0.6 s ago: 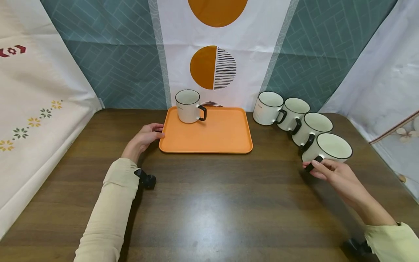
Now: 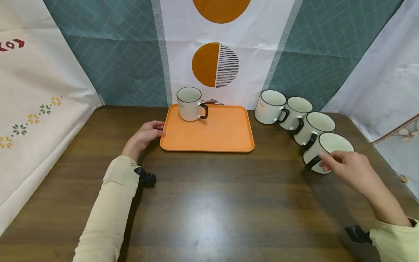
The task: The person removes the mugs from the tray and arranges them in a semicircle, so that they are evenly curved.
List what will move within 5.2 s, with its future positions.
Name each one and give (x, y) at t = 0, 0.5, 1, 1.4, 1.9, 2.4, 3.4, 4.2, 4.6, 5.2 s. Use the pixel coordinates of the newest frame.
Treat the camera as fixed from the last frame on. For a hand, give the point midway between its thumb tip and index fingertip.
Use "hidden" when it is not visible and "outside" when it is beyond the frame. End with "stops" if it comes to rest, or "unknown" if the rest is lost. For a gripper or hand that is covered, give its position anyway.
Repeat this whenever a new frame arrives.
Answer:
white mug with black rim and handle: (190, 104) (190, 104) (190, 104) (190, 104) (191, 104) (193, 106) (215, 109) (250, 115) (273, 137) (297, 162)
right hand: (318, 159) (290, 107) (234, 99) (209, 98) (196, 110) (199, 110) (226, 110) (271, 121) (298, 144) (326, 172)

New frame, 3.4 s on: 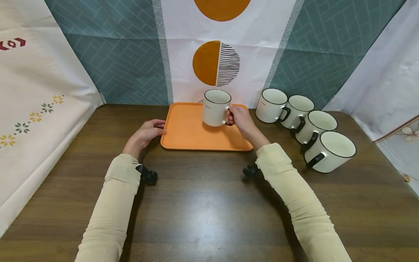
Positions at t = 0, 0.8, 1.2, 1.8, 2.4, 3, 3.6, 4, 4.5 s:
white mug with black rim and handle: (216, 108) (251, 116) (274, 138) (298, 162) (315, 181) (319, 173) (315, 169) (314, 166) (312, 164)
right hand: (227, 110) (272, 121) (299, 144) (326, 173) (345, 189) (346, 187) (337, 184) (334, 182) (332, 178)

